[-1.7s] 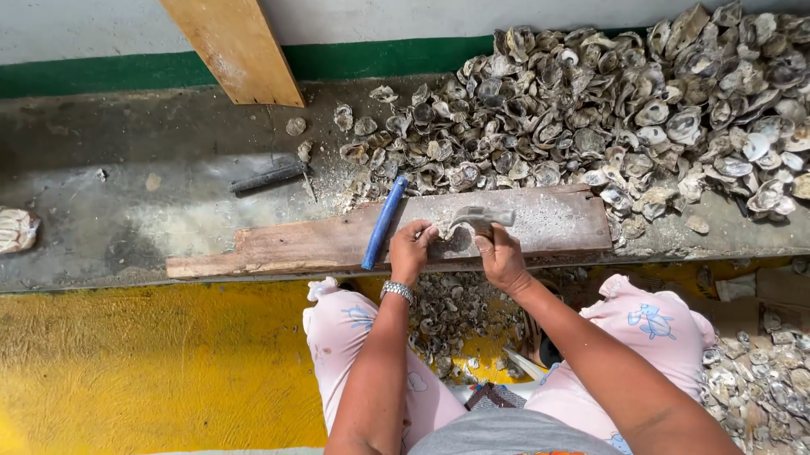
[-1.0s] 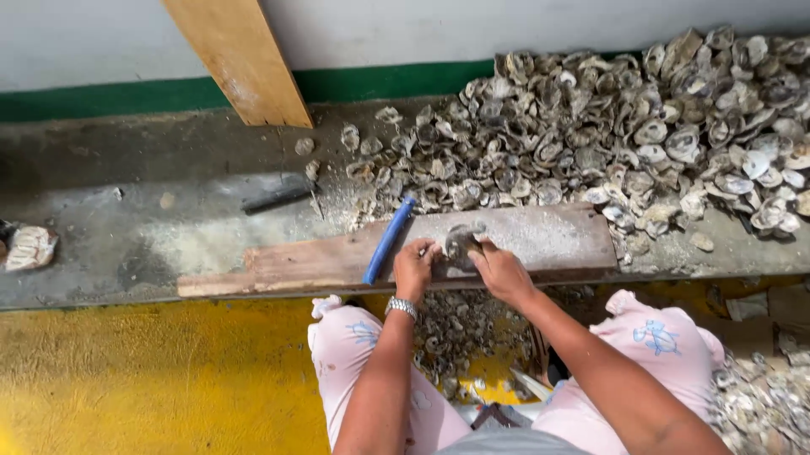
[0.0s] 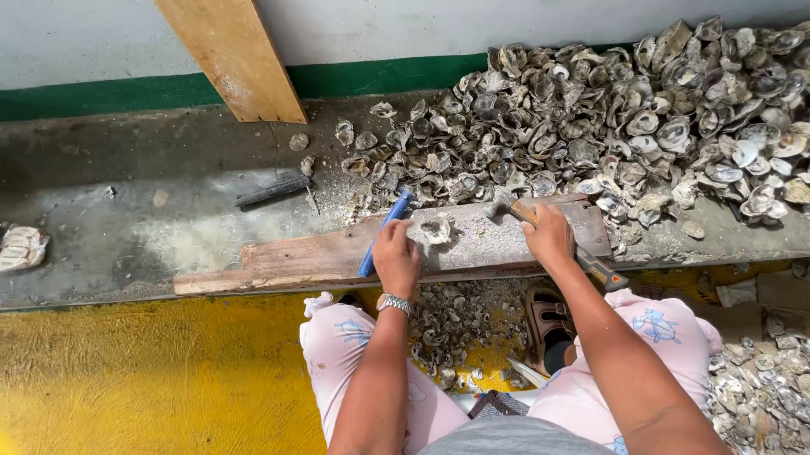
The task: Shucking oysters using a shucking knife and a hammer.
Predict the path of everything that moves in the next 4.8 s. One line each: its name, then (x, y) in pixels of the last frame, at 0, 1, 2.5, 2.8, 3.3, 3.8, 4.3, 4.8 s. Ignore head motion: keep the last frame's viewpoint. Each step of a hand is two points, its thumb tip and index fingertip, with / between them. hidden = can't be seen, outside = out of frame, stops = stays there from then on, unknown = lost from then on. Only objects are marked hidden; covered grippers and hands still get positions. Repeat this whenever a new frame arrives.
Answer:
blue-handled shucking tool: (385, 233) (396, 222) (419, 240) (424, 241) (428, 234) (452, 227) (464, 224) (461, 222)
claw hammer: (557, 240) (498, 267) (486, 266) (435, 290) (513, 242) (523, 259) stops
white oyster shell: (435, 229) (435, 229) (435, 229) (435, 229) (435, 229) (479, 228) (495, 216) (498, 216)
left hand: (410, 242)/(410, 224) (391, 236)/(382, 235) (409, 260)/(398, 257) (411, 262)/(401, 251) (417, 255)/(407, 249) (436, 251)/(426, 234) (448, 248)/(438, 229) (443, 247)/(435, 228)
right hand: (523, 224)/(534, 211) (482, 241)/(489, 206) (494, 230)/(496, 195) (498, 228)/(506, 199) (511, 216)/(511, 192) (493, 214)/(497, 211) (501, 205)/(504, 204) (505, 205)/(508, 205)

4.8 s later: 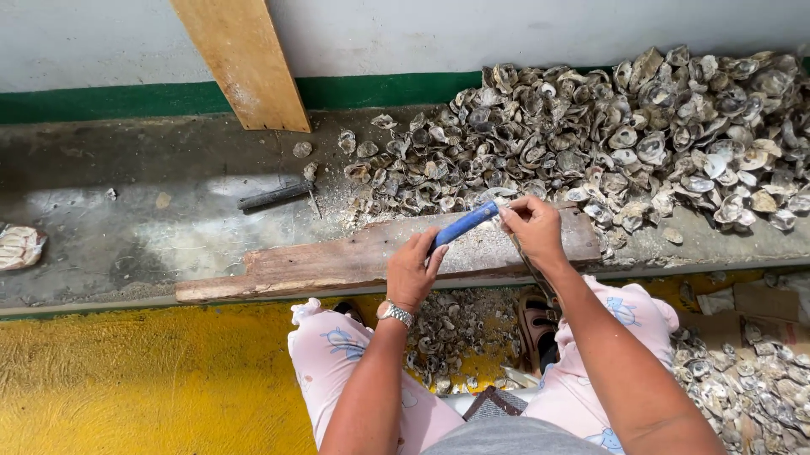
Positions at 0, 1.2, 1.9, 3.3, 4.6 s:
blue-handled shucking tool: (462, 225) (434, 208) (450, 209) (443, 206) (365, 217)
white oyster shell: (502, 212) (505, 216) (474, 242) (571, 206) hidden
left hand: (445, 247)/(437, 230) (438, 232)/(429, 222) (460, 243)/(459, 242) (441, 230)/(430, 225) (387, 229)/(391, 238)
right hand: (503, 210)/(506, 210) (514, 213)/(517, 211) (483, 235)/(487, 231) (584, 202)/(588, 199) (464, 151)/(465, 135)

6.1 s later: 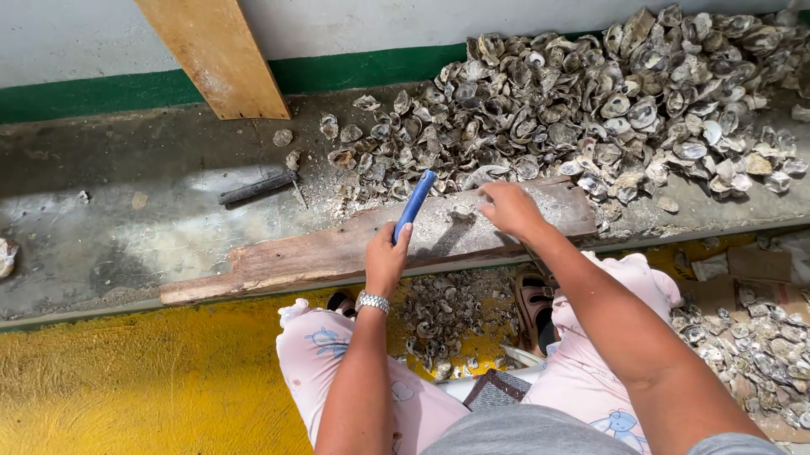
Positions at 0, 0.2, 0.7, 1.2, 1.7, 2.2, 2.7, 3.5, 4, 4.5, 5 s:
blue-handled shucking tool: (414, 207) (425, 213) (444, 216) (353, 201) (333, 200) (326, 213) (322, 209) (368, 196) (370, 211) (367, 225) (367, 225)
claw hammer: (521, 227) (521, 227) (520, 234) (522, 230) (522, 230) (522, 230) (522, 230) (522, 230) (517, 230) (509, 221) (498, 254)
small gray oyster shell: (462, 210) (462, 210) (462, 210) (477, 200) (695, 340) hidden hidden hidden hidden hidden hidden
cream oyster shell: hidden hidden hidden hidden hidden hidden hidden (445, 195) (445, 221) (445, 215) (452, 218)
left hand: (409, 225)/(403, 232) (421, 229)/(412, 235) (436, 231)/(424, 238) (363, 218)/(374, 227) (347, 217)/(359, 215) (346, 224)/(353, 223) (343, 221)/(346, 219) (380, 215)/(377, 216) (379, 232)/(363, 229) (452, 227)/(429, 221) (442, 230)/(440, 216)
right hand: (477, 208)/(477, 193) (509, 215)/(525, 200) (500, 222)/(510, 205) (476, 207)/(471, 200) (689, 337)/(699, 329) (499, 182)/(499, 169) (348, 169)/(318, 155) (450, 191)/(448, 184) (479, 222)/(487, 215) (499, 212)/(504, 209) (482, 231)/(485, 238)

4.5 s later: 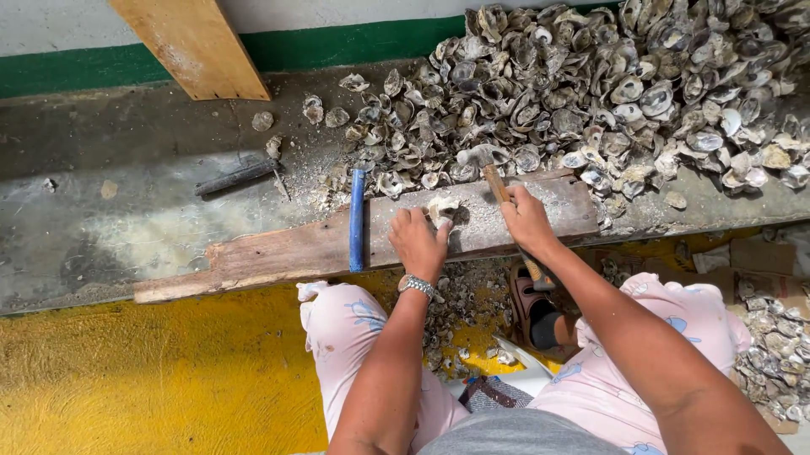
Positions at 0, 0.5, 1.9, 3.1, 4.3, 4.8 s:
blue-handled shucking tool: (357, 219) (357, 219) (357, 219) (392, 230) (402, 240) (407, 234)
claw hammer: (510, 212) (497, 248) (509, 220) (505, 276) (474, 262) (520, 223)
cream oyster shell: (442, 210) (449, 213) (432, 218) (429, 241) stops
left hand: (449, 224)/(425, 217) (438, 226)/(437, 211) (419, 231)/(428, 213) (389, 252)/(378, 246) (394, 267)/(385, 264) (403, 258)/(391, 253)
right hand: (499, 207)/(505, 203) (480, 228)/(484, 235) (490, 205)/(499, 214) (485, 250)/(483, 242) (457, 229)/(462, 232) (496, 192)/(510, 175)

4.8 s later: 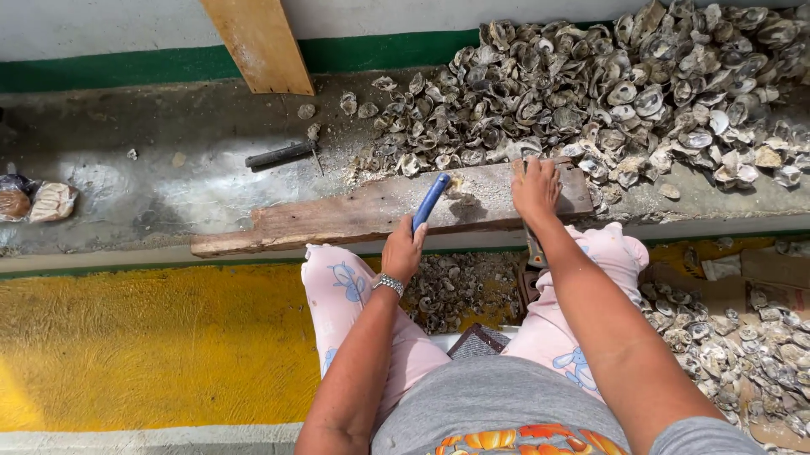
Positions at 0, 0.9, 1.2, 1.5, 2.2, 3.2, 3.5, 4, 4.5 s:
blue-handled shucking tool: (429, 203) (456, 211) (454, 201) (455, 205) (418, 186) (432, 199) (436, 201) (438, 199) (434, 205)
claw hammer: (532, 205) (533, 204) (533, 204) (533, 204) (533, 204) (545, 212) (539, 205) (514, 199) (492, 227)
cream oyster shell: (454, 187) (483, 206) (493, 192) (641, 178) hidden hidden hidden hidden hidden
left hand: (424, 224)/(415, 222) (443, 234)/(434, 218) (442, 226)/(432, 210) (444, 226)/(436, 216) (420, 206)/(415, 203) (428, 215)/(420, 217) stops
right hand: (511, 179)/(524, 165) (486, 193)/(488, 187) (501, 185)/(500, 177) (662, 180)/(660, 170) (482, 215)/(479, 191) (529, 212)/(555, 201) (527, 201)/(540, 192) (503, 198)/(509, 197) (483, 219)/(495, 219)

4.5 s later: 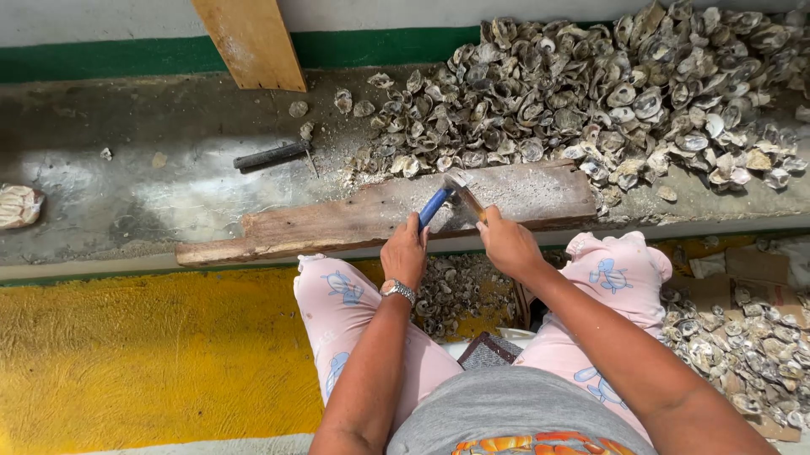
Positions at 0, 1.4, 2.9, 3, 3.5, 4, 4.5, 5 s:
blue-handled shucking tool: (430, 210) (410, 187) (360, 196) (360, 196) (369, 193) (370, 194) (373, 193) (398, 189)
claw hammer: (491, 233) (513, 198) stops
pale oval oyster shell: hidden hidden (410, 169) (410, 169) (435, 168) (426, 161) (426, 161) hidden
left hand: (426, 226)/(415, 221) (410, 212)/(402, 202) (374, 210)/(380, 209) (374, 210)/(379, 210) (382, 208)/(384, 211) (383, 211)/(386, 213) (385, 210)/(389, 213) (404, 208)/(402, 208)
right hand: (481, 224)/(492, 224) (490, 192)/(491, 191) (458, 184)/(456, 181) (427, 183)/(426, 174) (448, 165)/(442, 167) (447, 195)/(445, 192) (437, 162)/(435, 160) (470, 192)/(473, 191)

